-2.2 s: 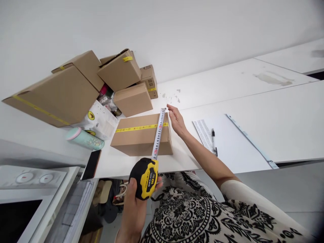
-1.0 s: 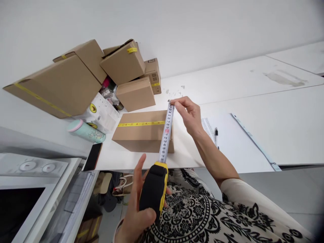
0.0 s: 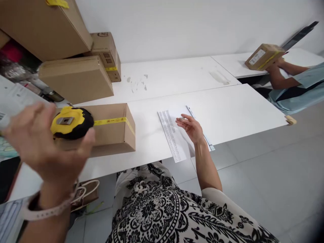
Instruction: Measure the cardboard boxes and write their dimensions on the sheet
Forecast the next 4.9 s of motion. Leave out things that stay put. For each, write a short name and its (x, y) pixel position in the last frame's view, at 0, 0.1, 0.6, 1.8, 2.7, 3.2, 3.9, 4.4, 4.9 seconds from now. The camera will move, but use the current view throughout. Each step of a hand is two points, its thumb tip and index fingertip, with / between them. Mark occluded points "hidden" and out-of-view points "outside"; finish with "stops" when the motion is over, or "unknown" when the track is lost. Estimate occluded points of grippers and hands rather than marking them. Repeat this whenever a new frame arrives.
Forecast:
black and clear pen: (184, 120) (193, 113) (193, 130) (191, 126) stops
left hand: (98, 136)/(66, 110) (138, 154)/(135, 138) (178, 160)/(175, 137) (173, 157)/(175, 138) stops
right hand: (184, 120)/(180, 116) (187, 120)/(186, 117) (177, 126)/(178, 129) (175, 129)/(181, 132) stops

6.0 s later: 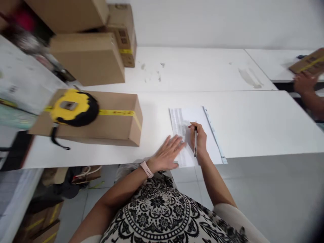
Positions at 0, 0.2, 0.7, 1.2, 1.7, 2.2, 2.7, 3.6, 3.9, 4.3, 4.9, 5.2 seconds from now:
yellow and black tape measure: (75, 108) (75, 108) (76, 107) outside (10, 127) (124, 99) (134, 92) (104, 93) (27, 92) (14, 101) (23, 108) (39, 152)
oblong cardboard box with yellow tape: (94, 120) (94, 120) (94, 120) (98, 123) (110, 127) (112, 118) (112, 118) (112, 118) (112, 118) (112, 118) (112, 118) (95, 114)
black and clear pen: (195, 140) (183, 140) (179, 135) stops
left hand: (178, 166)/(184, 145) (170, 168)/(174, 149) (85, 115)/(50, 97) outside outside (116, 82)/(130, 94) (134, 71)/(140, 93) (91, 76)/(104, 96) (7, 73)/(31, 88) outside/(23, 98) outside/(17, 102) outside/(24, 147)
right hand: (191, 129)/(189, 126) (189, 131)/(185, 122) (162, 137)/(163, 125) (133, 148)/(137, 129) (149, 115)/(153, 105) (147, 118)/(154, 103) (153, 97)/(148, 91) unknown

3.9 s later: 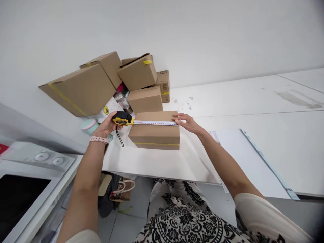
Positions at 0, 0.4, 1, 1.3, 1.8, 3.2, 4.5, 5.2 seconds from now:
yellow and black tape measure: (123, 119) (115, 124) (114, 128) (117, 154) (122, 190) (128, 196) (134, 138) (159, 162)
oblong cardboard box with yellow tape: (155, 130) (155, 130) (155, 130) (154, 131) (155, 134) (153, 137) (160, 127) (163, 130)
left hand: (118, 111)/(123, 117) (111, 117)/(115, 122) (106, 121)/(114, 124) (103, 153)/(115, 149) (108, 192)/(121, 184) (117, 203)/(127, 186) (121, 138)/(134, 128) (147, 161)/(157, 151)
right hand: (175, 121)/(172, 120) (174, 121)/(171, 121) (184, 107)/(176, 110) (171, 117)/(173, 111) (180, 117)/(177, 113) (167, 118)/(174, 120) (179, 128)/(178, 137) (205, 121)/(204, 120)

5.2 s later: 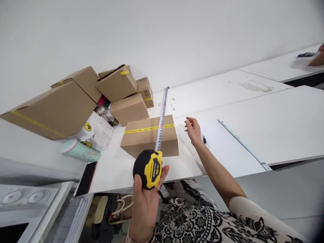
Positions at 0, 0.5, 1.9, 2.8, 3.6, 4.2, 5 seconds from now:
yellow and black tape measure: (148, 169) (169, 192) (156, 176) (147, 125) stops
black and clear pen: (204, 139) (204, 139) (204, 139) (230, 132) (232, 141) stops
left hand: (134, 171)/(145, 158) (168, 207)/(165, 173) (159, 193)/(149, 154) unknown
right hand: (186, 120)/(186, 119) (168, 107)/(165, 110) (166, 134)/(159, 140) (220, 136)/(218, 132) (210, 143)/(216, 146) (211, 145)/(218, 148) (211, 145)/(218, 148)

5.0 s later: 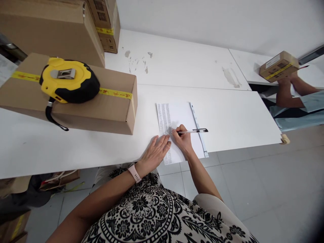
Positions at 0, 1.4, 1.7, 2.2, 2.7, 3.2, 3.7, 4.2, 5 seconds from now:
black and clear pen: (191, 131) (191, 130) (191, 131) (192, 131) (191, 131) (192, 130) (192, 130) (192, 130) (174, 130)
right hand: (172, 130)/(177, 134) (172, 130)/(178, 134) (172, 130)/(178, 134) (173, 130)/(179, 134) (173, 130)/(179, 134) (174, 130)/(179, 134) (174, 130)/(179, 133) (175, 130)/(179, 133) (182, 127)/(178, 118)

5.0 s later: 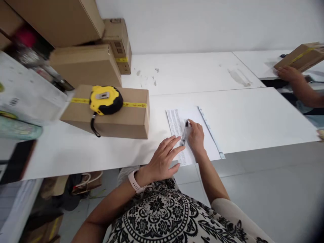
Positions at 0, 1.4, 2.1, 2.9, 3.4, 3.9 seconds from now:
yellow and black tape measure: (106, 100) (53, 151) (42, 134) (104, 122) (33, 126) (39, 128)
oblong cardboard box with yellow tape: (109, 114) (109, 118) (117, 139) (117, 139) (117, 139) (104, 135)
black and clear pen: (185, 132) (186, 144) stops
left hand: (176, 159)/(181, 145) (10, 163)/(45, 133) outside/(52, 111) (82, 106)/(98, 107) (19, 111)/(30, 110) (26, 116)/(40, 117)
right hand: (193, 129)/(188, 121) (141, 141)/(152, 109) (164, 110)/(167, 101) (174, 109)/(166, 124) (151, 115)/(157, 122) (142, 112)/(146, 111)

